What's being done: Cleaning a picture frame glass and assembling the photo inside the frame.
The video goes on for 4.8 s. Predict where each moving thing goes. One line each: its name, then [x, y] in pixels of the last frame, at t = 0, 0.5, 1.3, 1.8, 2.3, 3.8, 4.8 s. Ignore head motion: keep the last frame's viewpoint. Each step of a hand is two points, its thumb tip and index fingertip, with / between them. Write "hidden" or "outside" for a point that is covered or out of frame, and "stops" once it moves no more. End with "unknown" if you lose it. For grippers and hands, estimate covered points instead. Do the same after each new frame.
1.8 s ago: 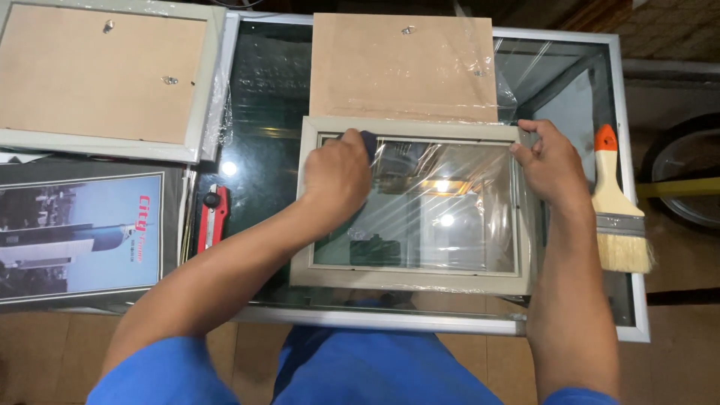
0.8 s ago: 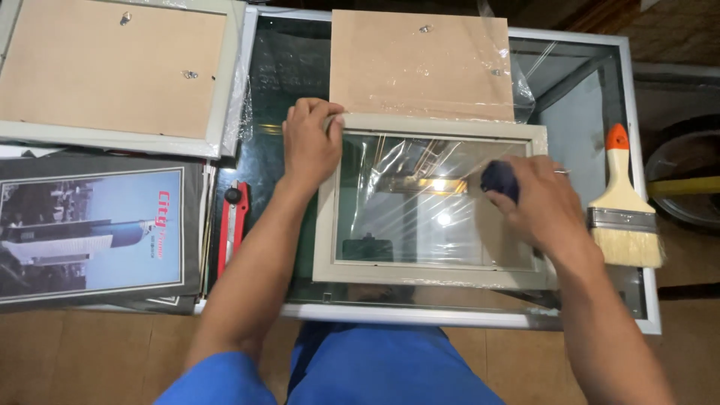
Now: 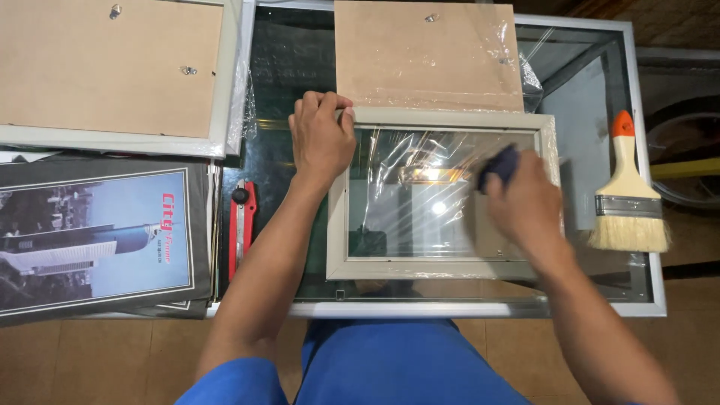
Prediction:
dark blue cloth: [498, 168] [480, 192] [513, 151] [366, 199] [470, 228] [429, 194] [426, 205]
right hand: [494, 178]/[519, 162] [481, 201]/[495, 178] [508, 160]/[530, 147] [376, 211]/[368, 184] [483, 243]/[465, 208] [437, 210]/[429, 176] [441, 220]/[428, 187]

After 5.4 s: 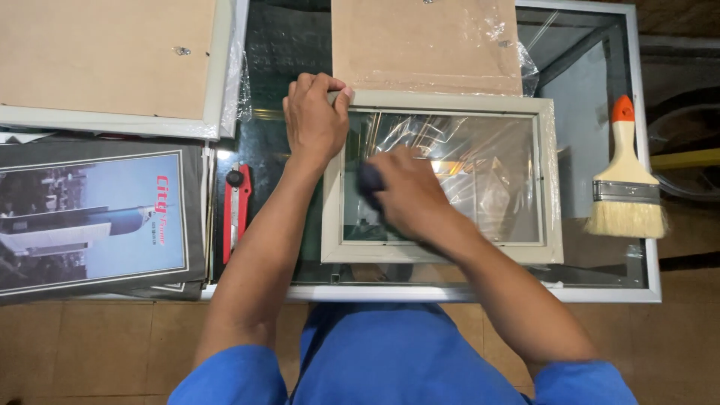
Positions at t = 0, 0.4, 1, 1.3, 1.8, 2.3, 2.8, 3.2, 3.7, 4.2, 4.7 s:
dark blue cloth: [370, 182] [426, 165] [488, 145] [353, 141] [435, 164] [363, 209] [451, 221] [441, 184] [364, 147] [429, 130] [516, 140]
right hand: [381, 198]/[369, 168] [432, 179]/[430, 161] [483, 153]/[506, 136] [357, 157]/[369, 132] [438, 179]/[446, 159] [380, 220]/[361, 197] [431, 203]/[437, 205] [440, 203]/[434, 165] [368, 169]/[370, 134] [427, 147]/[441, 132] [509, 153]/[530, 133]

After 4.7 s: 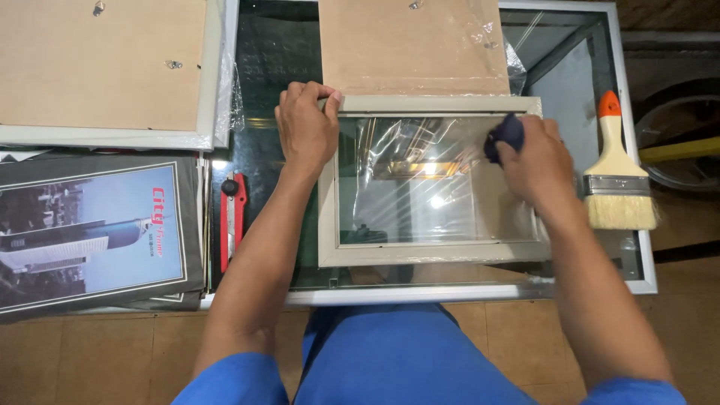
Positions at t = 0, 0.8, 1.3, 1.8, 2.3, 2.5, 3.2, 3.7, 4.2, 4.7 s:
dark blue cloth: [505, 137] [495, 151] [400, 182] [574, 68] stops
paintbrush with orange-tipped handle: [614, 166] [614, 166] [614, 166] [608, 167] [603, 167] [603, 158] [499, 133] [421, 199] [533, 224] [484, 221]
cream picture frame with glass: [434, 180] [435, 179] [433, 182] [428, 177] [416, 172] [423, 174] [432, 181] [431, 183] stops
left hand: [337, 97]/[331, 99] [337, 96]/[331, 100] [336, 98]/[329, 100] [346, 115]/[332, 95] [327, 112]/[318, 90] [329, 116]/[322, 93] [332, 116]/[331, 102] stops
right hand: [500, 150]/[520, 129] [488, 164]/[510, 144] [402, 196]/[410, 181] [591, 50]/[618, 29] [594, 137]/[623, 131] [610, 125]/[632, 113] [472, 119]/[475, 107] [394, 195]/[387, 174] [547, 241]/[527, 225] [483, 229]/[460, 216]

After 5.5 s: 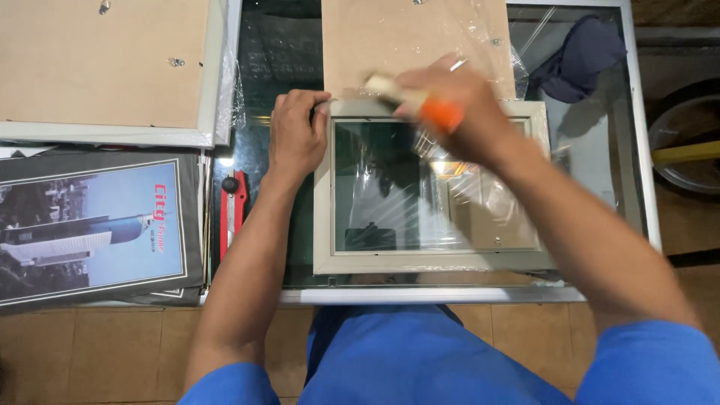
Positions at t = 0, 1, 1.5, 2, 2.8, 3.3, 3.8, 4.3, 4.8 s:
paintbrush with orange-tipped handle: [394, 96] [627, 171] [620, 167] [656, 168] stops
cream picture frame with glass: [434, 185] [474, 178] stops
city skyscraper photo print: [85, 231] [87, 229] [88, 226] [89, 220] [464, 166] [440, 218] [441, 194] [442, 190] [440, 186]
left hand: [323, 112]/[330, 101] [22, 216]/[37, 228] unknown
right hand: [396, 110]/[396, 89] [644, 146]/[665, 144] [632, 146]/[645, 141] [562, 166]/[570, 134] [565, 169]/[570, 140] [555, 226]/[528, 222] [484, 220]/[491, 174] [467, 206]/[477, 150] [498, 68]/[496, 73]

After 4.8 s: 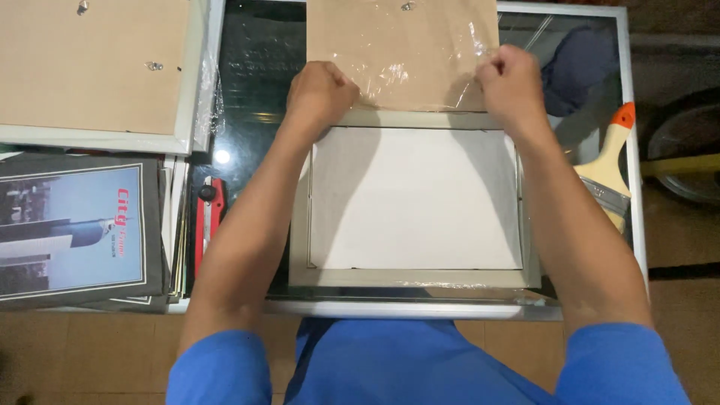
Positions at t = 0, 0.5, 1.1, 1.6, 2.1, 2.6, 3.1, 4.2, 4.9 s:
brown backing board: [403, 51] [403, 51] [403, 51] [403, 51] [398, 52] [433, 0] [431, 238] [419, 193] [420, 195]
clear plastic sheet: [419, 62] [434, 56] [416, 190] [413, 193] [409, 194] [409, 194] [409, 194] hidden hidden
left hand: [345, 93]/[345, 98] [364, 80]/[352, 88] [310, 211]/[313, 208] [425, 296]/[429, 216] [434, 286]/[441, 238] [430, 283]/[434, 237] [408, 273]/[409, 258] [423, 311]/[431, 281] [374, 263]/[345, 214]
right hand: [485, 70]/[483, 75] [537, 32]/[538, 24] [552, 231]/[540, 226] [478, 129]/[479, 86] [404, 13]/outside outside [428, 183]/[440, 163] [447, 271]/[440, 202] [435, 269]/[477, 207]

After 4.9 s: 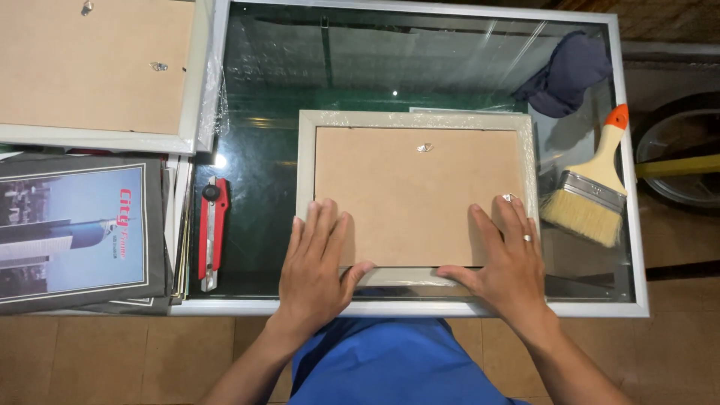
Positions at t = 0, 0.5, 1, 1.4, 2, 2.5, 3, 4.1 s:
left hand: [375, 264]/[346, 215] [365, 256]/[346, 213] [368, 259]/[347, 211] [475, 216]/[481, 192] [514, 193]/[517, 184] [514, 191]/[516, 185] [514, 193]/[514, 185] [423, 243]/[422, 198]
right hand: [435, 270]/[474, 208] [444, 266]/[483, 207] [482, 245]/[504, 202] [521, 206]/[519, 199] [525, 207]/[525, 201] [524, 207]/[525, 200] [526, 201]/[528, 193] [475, 275]/[482, 227]

